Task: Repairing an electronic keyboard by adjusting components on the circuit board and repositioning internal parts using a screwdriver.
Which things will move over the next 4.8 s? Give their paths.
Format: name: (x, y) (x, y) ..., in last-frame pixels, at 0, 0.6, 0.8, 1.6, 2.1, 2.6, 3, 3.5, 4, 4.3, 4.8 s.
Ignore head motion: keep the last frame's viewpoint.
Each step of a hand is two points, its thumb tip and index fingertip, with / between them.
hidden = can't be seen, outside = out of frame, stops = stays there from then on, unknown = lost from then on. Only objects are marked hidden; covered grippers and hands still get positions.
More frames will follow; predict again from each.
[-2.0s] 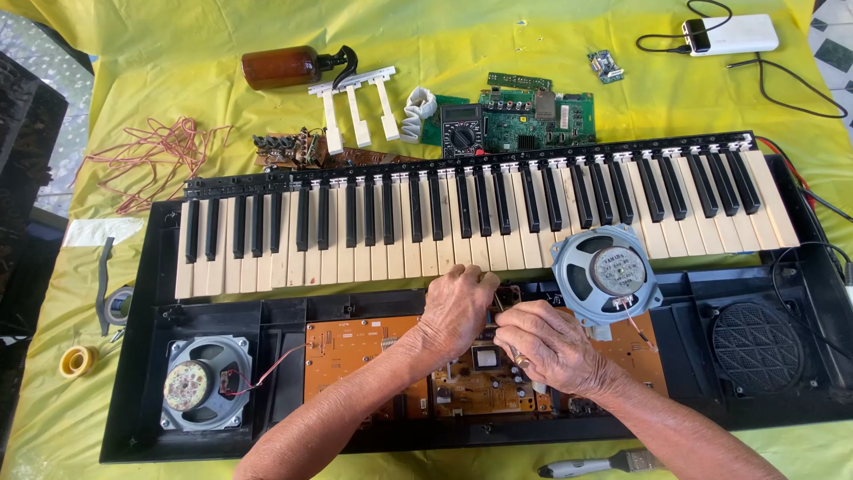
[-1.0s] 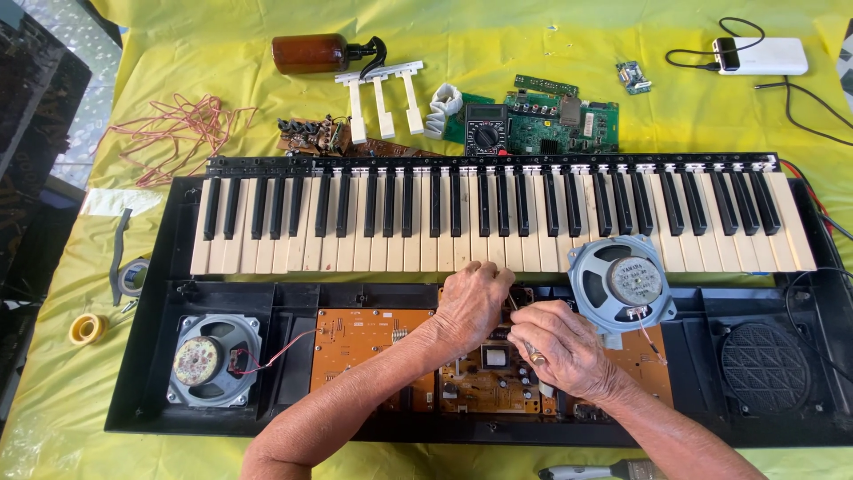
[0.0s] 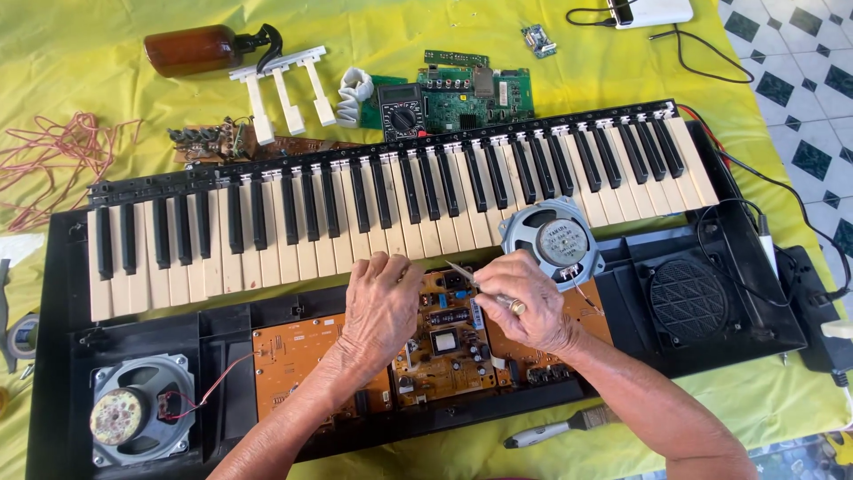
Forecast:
left hand: (411, 277)/(418, 276) (427, 272)/(429, 274) (429, 276)/(431, 273) (430, 272)/(434, 268) (428, 269)/(433, 270) (430, 276)/(436, 270) (437, 276)/(447, 273) (439, 276)/(448, 277) (435, 276)/(442, 275) (421, 271)/(433, 273) (417, 332)/(394, 301)

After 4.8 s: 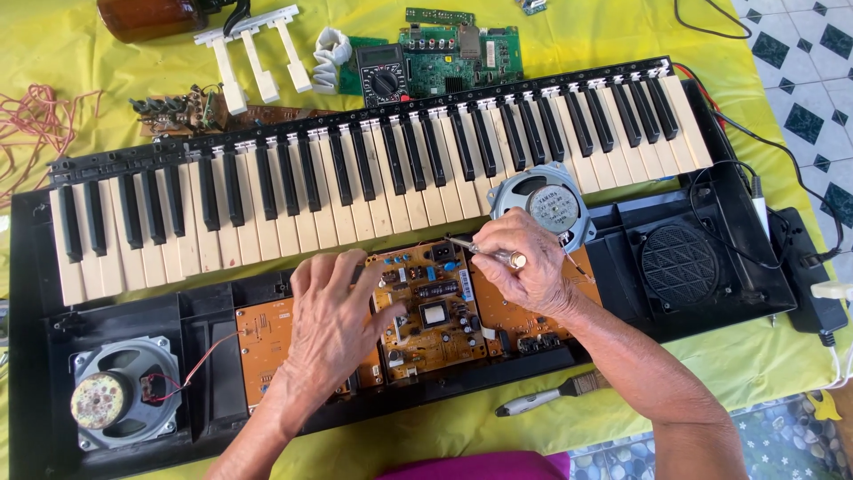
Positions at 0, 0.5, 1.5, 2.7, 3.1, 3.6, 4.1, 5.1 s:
clear-handled screwdriver with brass cap: (489, 253) (491, 251) (450, 255) (453, 267) (478, 251) (491, 238) (478, 234) (472, 239)
left hand: (405, 304)/(380, 274) (414, 428)/(385, 331) (419, 418)/(399, 371) (363, 312)/(361, 272) (363, 274)/(381, 247) stops
right hand: (475, 251)/(479, 249) (483, 253)/(487, 246) (442, 255)/(449, 249) (433, 277)/(445, 257) (462, 254)/(472, 240) (464, 233)/(469, 226) (455, 229)/(462, 223) (449, 234)/(455, 231)

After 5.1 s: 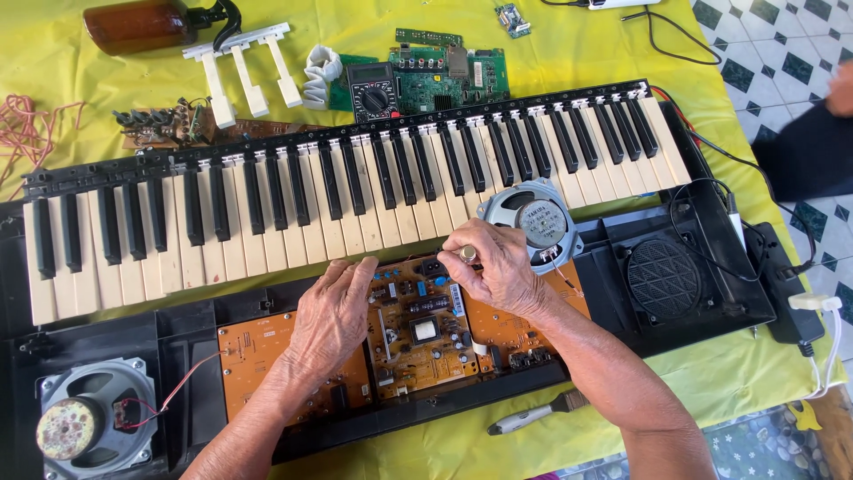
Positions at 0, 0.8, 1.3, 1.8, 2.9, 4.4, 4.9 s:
clear-handled screwdriver with brass cap: (464, 255) (473, 241) (470, 239) (463, 239) stops
right hand: (441, 249)/(447, 246) (447, 237)/(457, 233) stops

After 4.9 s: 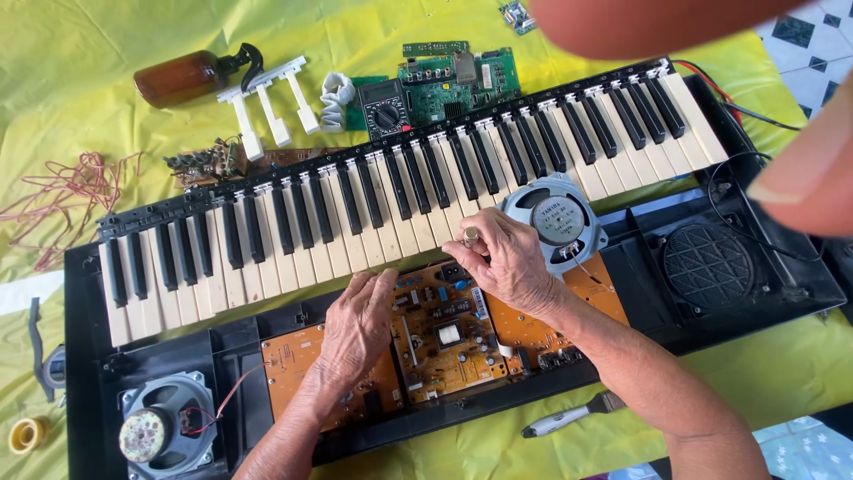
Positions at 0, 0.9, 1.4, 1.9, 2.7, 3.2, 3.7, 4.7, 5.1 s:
clear-handled screwdriver with brass cap: (468, 239) (467, 239) (469, 238) (465, 239) (470, 234) (470, 233) (479, 238) (472, 256) (485, 293)
left hand: (378, 297)/(394, 275) (378, 300)/(392, 274) (376, 295)/(391, 276) (377, 294)/(389, 276) (377, 297)/(389, 276) (377, 299)/(389, 275) (373, 297)/(385, 277) (387, 290)/(405, 278) (427, 270)/(433, 266)
right hand: (448, 240)/(465, 239) (448, 241)/(466, 238) (444, 241)/(461, 234) (443, 240)/(459, 237) (444, 235)/(460, 232) (443, 235)/(459, 232) (451, 240)/(468, 235) (458, 257)/(464, 251) (463, 294)/(463, 285)

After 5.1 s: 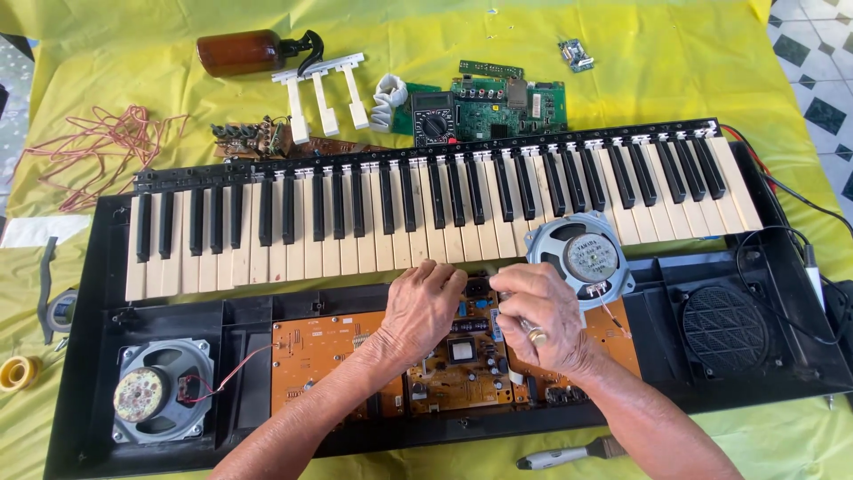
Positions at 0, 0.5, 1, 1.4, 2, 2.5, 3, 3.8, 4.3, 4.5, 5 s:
clear-handled screwdriver with brass cap: (522, 320) (464, 304) (504, 307) (539, 309) (683, 270) (513, 343) (492, 327) (494, 312) stops
right hand: (500, 317)/(501, 308) (469, 286)/(459, 281) (479, 287)/(471, 280) (519, 282)/(509, 279) (808, 226)/(706, 221) (485, 345)/(480, 284) (471, 335)/(462, 264) (476, 327)/(467, 273) (484, 320)/(470, 276) stops

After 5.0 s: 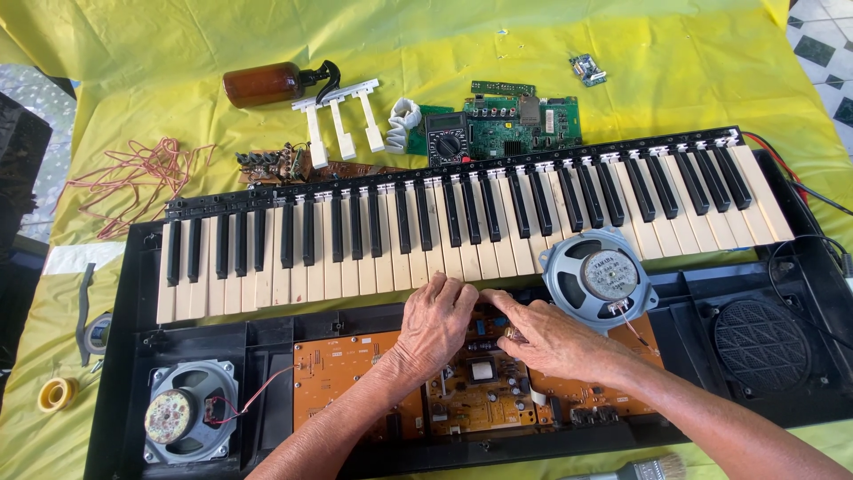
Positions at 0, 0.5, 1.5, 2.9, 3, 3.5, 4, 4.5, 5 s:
clear-handled screwdriver with brass cap: (513, 333) (509, 332) (516, 326) (535, 366) (530, 373) (483, 381) (457, 355) (459, 358) (465, 362)
left hand: (467, 297)/(466, 299) (469, 298)/(467, 301) (459, 300)/(464, 297) (489, 360)/(491, 329) (478, 355)/(493, 325) (490, 343)/(497, 311) (495, 336)/(489, 311) (491, 342)/(492, 316) (493, 347)/(496, 319)
right hand: (504, 340)/(490, 300) (502, 342)/(483, 303) (495, 341)/(478, 293) (508, 358)/(528, 305) (497, 372)/(509, 333) (494, 441)/(504, 360) (781, 324)/(766, 272) (591, 330)/(603, 244) (579, 303)/(588, 231)

